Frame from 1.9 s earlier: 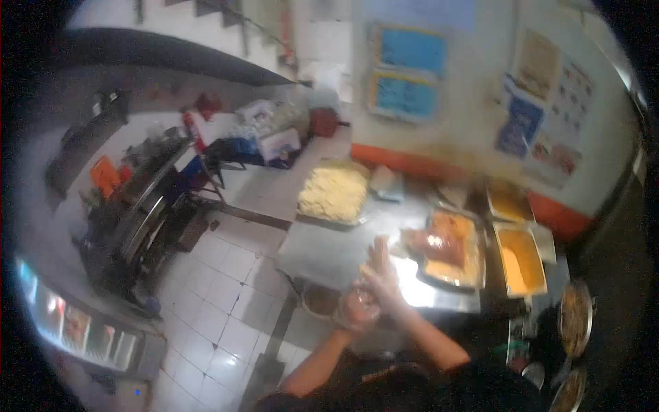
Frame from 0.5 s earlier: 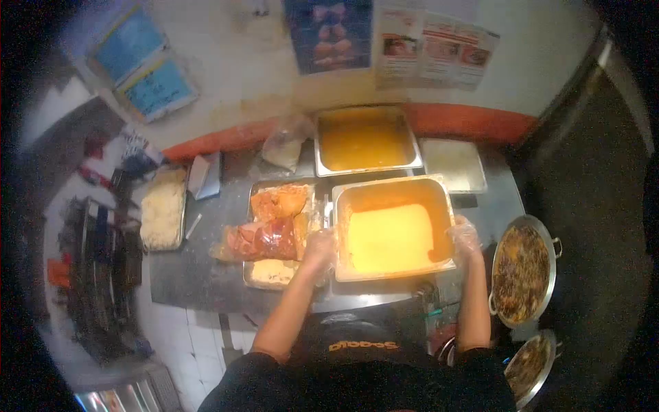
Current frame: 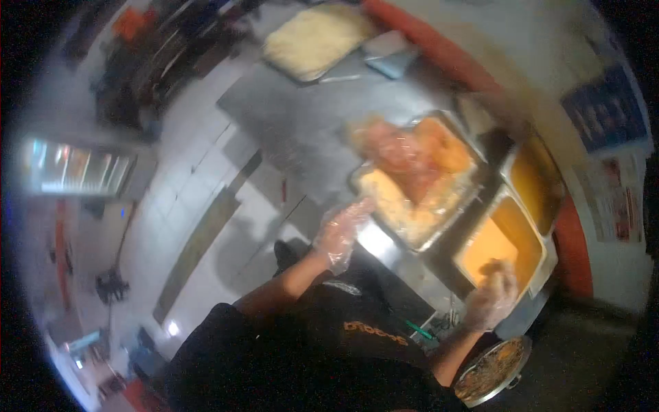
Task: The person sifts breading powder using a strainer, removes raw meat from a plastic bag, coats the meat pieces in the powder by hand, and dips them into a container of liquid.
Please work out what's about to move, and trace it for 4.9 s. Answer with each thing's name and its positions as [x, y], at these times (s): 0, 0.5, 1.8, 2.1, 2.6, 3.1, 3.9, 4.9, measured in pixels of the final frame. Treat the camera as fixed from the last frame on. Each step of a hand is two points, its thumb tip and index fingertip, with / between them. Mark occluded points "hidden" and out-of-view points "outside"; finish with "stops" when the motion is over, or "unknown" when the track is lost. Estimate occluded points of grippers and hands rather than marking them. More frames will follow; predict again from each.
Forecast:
blue storage box lid with yellow handle: hidden [317, 162] [374, 150] [366, 151] [360, 149] [367, 153] [364, 156] [371, 156]
left hand: [358, 225]/[364, 202] [227, 238]/[228, 233] [253, 231]/[257, 226] [265, 224]/[268, 217] [285, 190]/[288, 181] [294, 191]/[297, 183] [304, 190]/[308, 182] [307, 188]/[311, 177]
right hand: [491, 275]/[490, 267] [309, 212]/[311, 215] [364, 165]/[366, 168] [350, 166]/[352, 168] [349, 161]/[349, 162] [362, 168]/[360, 169] [359, 172]/[356, 173] [370, 178]/[365, 177]

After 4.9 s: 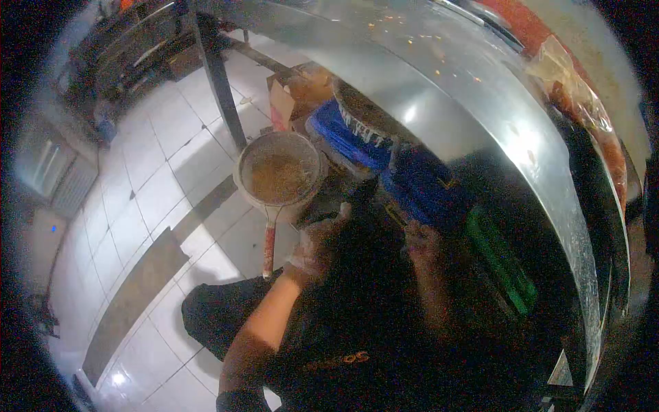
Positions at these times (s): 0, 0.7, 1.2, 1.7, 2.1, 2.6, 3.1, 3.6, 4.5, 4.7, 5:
blue storage box lid with yellow handle: [424, 188] [419, 188] [444, 175] [443, 175] [443, 174] [447, 172] [440, 181] [435, 187] hidden hidden hidden
clear bag of breading powder: hidden hidden hidden hidden hidden hidden [477, 272] [496, 273] [365, 326] outside hidden
left hand: [330, 235]/[347, 209] [372, 238]/[385, 222] [437, 224]/[443, 215] [457, 224]/[460, 220] [458, 222]/[461, 218] [451, 216]/[456, 213] [432, 212]/[431, 213] [405, 223]/[419, 226] [306, 298]/[316, 276] outside/[397, 378] unknown
right hand: [425, 225]/[417, 223] [425, 220]/[416, 217] [459, 217]/[456, 211] [461, 215]/[460, 209] [460, 215]/[459, 210] [455, 222]/[454, 215] [501, 255]/[500, 244] [506, 255]/[504, 243] [443, 314]/[421, 305] [460, 380]/[430, 362] unknown

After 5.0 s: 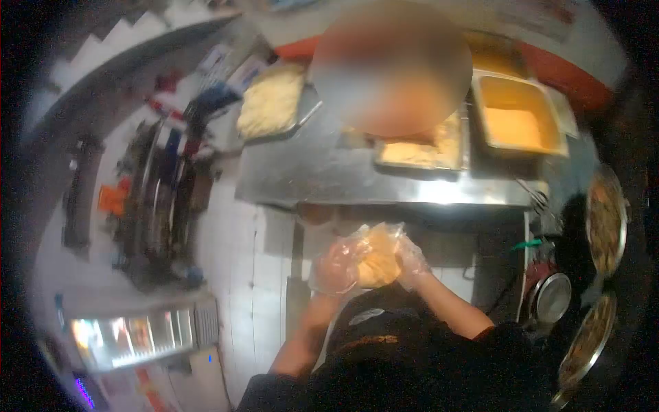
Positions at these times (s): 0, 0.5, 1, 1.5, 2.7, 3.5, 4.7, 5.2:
clear bag of breading powder: [378, 257] [497, 216] [527, 163] [526, 155] [532, 158] [522, 158] [524, 157] [505, 168]
black-handled scissors: [535, 196] [535, 196] [529, 192] [540, 205] [533, 152] [512, 144] [522, 195] [525, 195]
left hand: [363, 256]/[361, 237] [479, 207]/[495, 195] [516, 158]/[523, 153] [519, 144]/[519, 138] [540, 139]/[536, 137] [526, 131]/[525, 132] [514, 142]/[516, 137] [513, 163]/[512, 159]
right hand: [394, 244]/[390, 234] [541, 199]/[544, 195] [538, 191]/[538, 194] [558, 217]/[557, 210] [559, 161]/[551, 146] [543, 158]/[537, 151] [542, 190]/[541, 186] [500, 191]/[498, 166]

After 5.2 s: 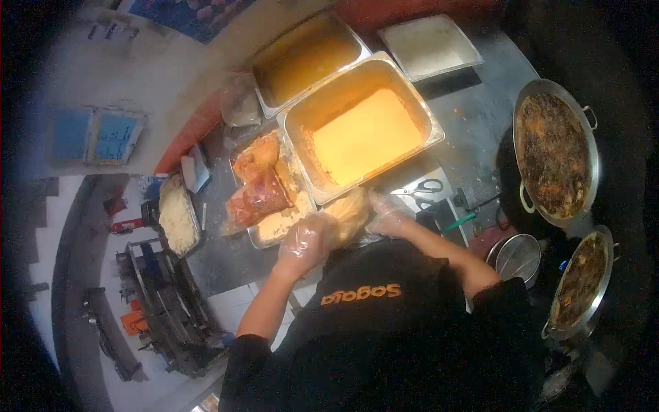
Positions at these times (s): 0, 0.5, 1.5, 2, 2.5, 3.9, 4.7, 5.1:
clear bag of breading powder: [347, 215] [327, 240] [335, 158] [345, 162] [346, 164] [343, 157] [360, 135] [364, 93]
left hand: [330, 234]/[330, 226] [308, 231]/[306, 226] [326, 119]/[336, 120] [325, 130]/[336, 125] [327, 140]/[339, 138] [320, 118]/[329, 115] [324, 118]/[327, 121] [315, 106]/[323, 113]
right hand: [366, 226]/[357, 196] [357, 258]/[335, 230] [361, 160]/[350, 161] [373, 146]/[364, 145] [375, 142]/[361, 139] [361, 142]/[352, 141] [372, 154]/[381, 126] [380, 52]/[379, 59]

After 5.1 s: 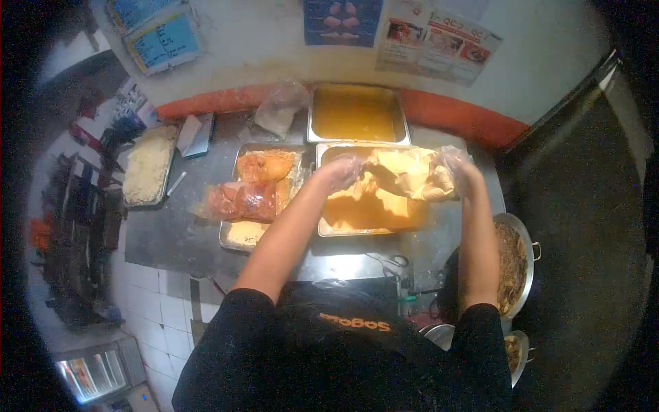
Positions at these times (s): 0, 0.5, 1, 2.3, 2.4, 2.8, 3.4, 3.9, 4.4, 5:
clear bag of breading powder: [410, 173] [414, 168] [409, 171] [381, 183] [387, 185] [375, 196] [373, 204] [385, 181] [375, 172] [355, 172]
left hand: [363, 159]/[366, 167] [360, 168]/[361, 164] [357, 166]/[359, 164] [337, 169]/[334, 169] [341, 170]/[338, 169] [354, 166]/[357, 169] [358, 178]/[355, 176] [402, 148]/[401, 143] [371, 129]/[378, 132] [327, 113]/[334, 110]
right hand: [442, 156]/[437, 159] [442, 150]/[434, 151] [440, 148]/[430, 153] [415, 170]/[408, 173] [418, 174]/[411, 178] [397, 223]/[396, 213] [383, 235]/[390, 231] [379, 219]/[408, 206] [372, 210]/[404, 183] [369, 200]/[366, 175]

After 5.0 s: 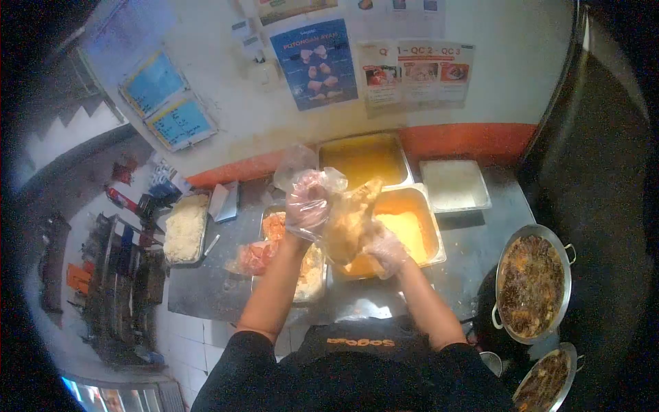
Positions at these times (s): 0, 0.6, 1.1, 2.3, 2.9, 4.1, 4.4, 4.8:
clear bag of breading powder: [351, 221] [313, 176] [268, 158] [296, 175] stops
black-handled scissors: hidden hidden hidden [418, 303] [428, 301] [291, 211] [290, 218] [282, 219]
clear bag of raw meat: [255, 257] [255, 257] [255, 257] [262, 255] [238, 243] [251, 236] stops
shallow metal tray with breading and meat: [293, 257] [293, 257] [293, 257] [293, 257] [256, 257] [257, 247] stops
left hand: [304, 179]/[308, 175] [260, 143]/[259, 135] [252, 119]/[251, 116] [240, 252]/[245, 254] [249, 217]/[253, 219] [255, 227]/[258, 223] [255, 222]/[258, 219] [253, 218]/[255, 217]
right hand: [363, 244]/[360, 222] [353, 200]/[354, 183] [371, 201]/[382, 185] [413, 294]/[416, 296] [426, 306]/[429, 295] [284, 217]/[281, 209] [278, 222]/[278, 217] [265, 224]/[266, 221]

